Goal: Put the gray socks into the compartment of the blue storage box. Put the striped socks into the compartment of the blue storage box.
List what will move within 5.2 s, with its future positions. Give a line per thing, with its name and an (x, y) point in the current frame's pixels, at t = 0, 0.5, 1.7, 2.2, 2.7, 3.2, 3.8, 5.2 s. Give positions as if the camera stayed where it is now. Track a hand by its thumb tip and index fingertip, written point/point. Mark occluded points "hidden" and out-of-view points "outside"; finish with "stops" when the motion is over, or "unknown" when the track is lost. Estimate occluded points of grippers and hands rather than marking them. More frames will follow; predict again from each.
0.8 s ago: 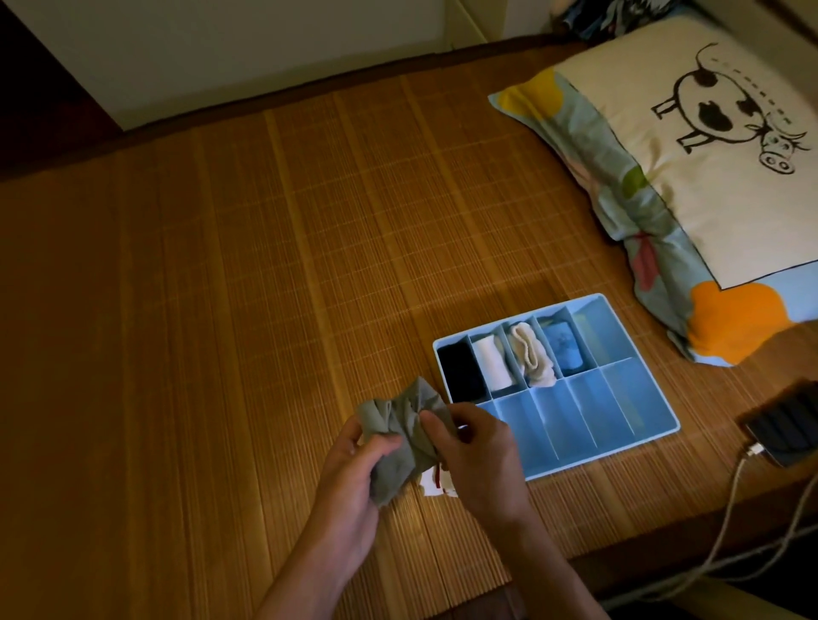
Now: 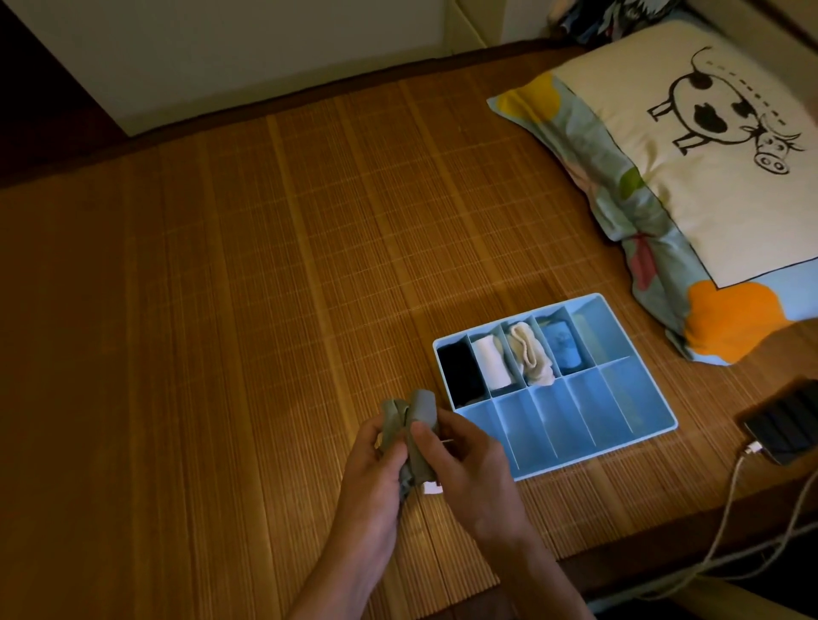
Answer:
gray socks: (410, 432) (422, 427) (585, 360) (589, 325) (592, 336) stops
cream socks with red stripes: (432, 487) (432, 487) (432, 487) (432, 487) (432, 487) (441, 455) (420, 408) (452, 412)
left hand: (409, 426)/(414, 411) (416, 436)/(436, 434) (573, 355)/(579, 351) (519, 313)/(531, 316) (419, 403)/(420, 404) (454, 455)/(438, 450) (410, 401)/(408, 389) (449, 412)/(450, 415)
right hand: (413, 423)/(405, 415) (435, 430)/(431, 414) (583, 369)/(587, 378) (593, 346)/(594, 331) (502, 355)/(491, 349) (493, 413)/(477, 403) (433, 399)/(415, 384) (452, 403)/(457, 413)

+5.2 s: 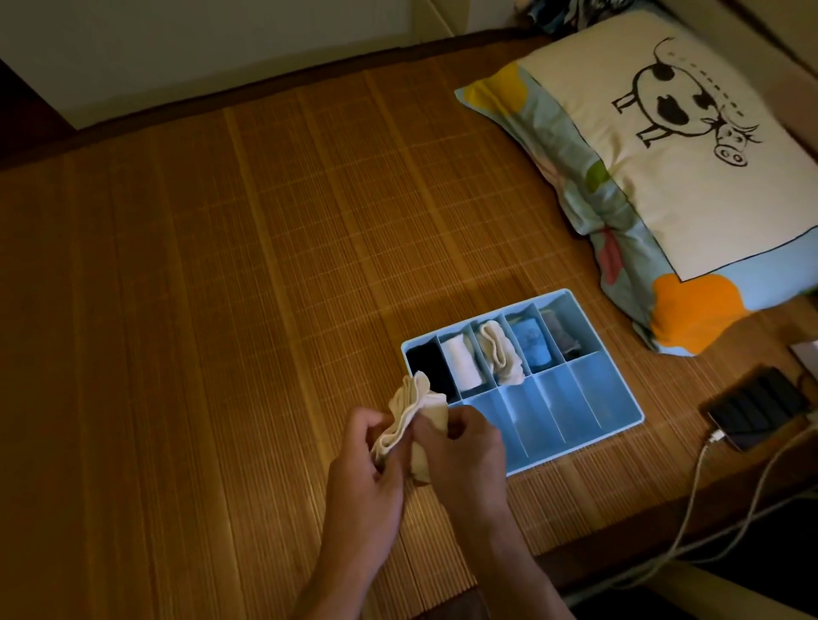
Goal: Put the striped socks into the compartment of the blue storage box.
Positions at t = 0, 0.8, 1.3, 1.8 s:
cream socks with red stripes: (414, 422) (460, 440) (448, 433) (443, 425)
left hand: (408, 425)/(407, 429) (456, 474)/(447, 441) (427, 450)/(435, 438) (414, 421)/(427, 408)
right hand: (415, 412)/(420, 423) (455, 458)/(452, 458) (456, 444)/(458, 423) (452, 435)/(450, 431)

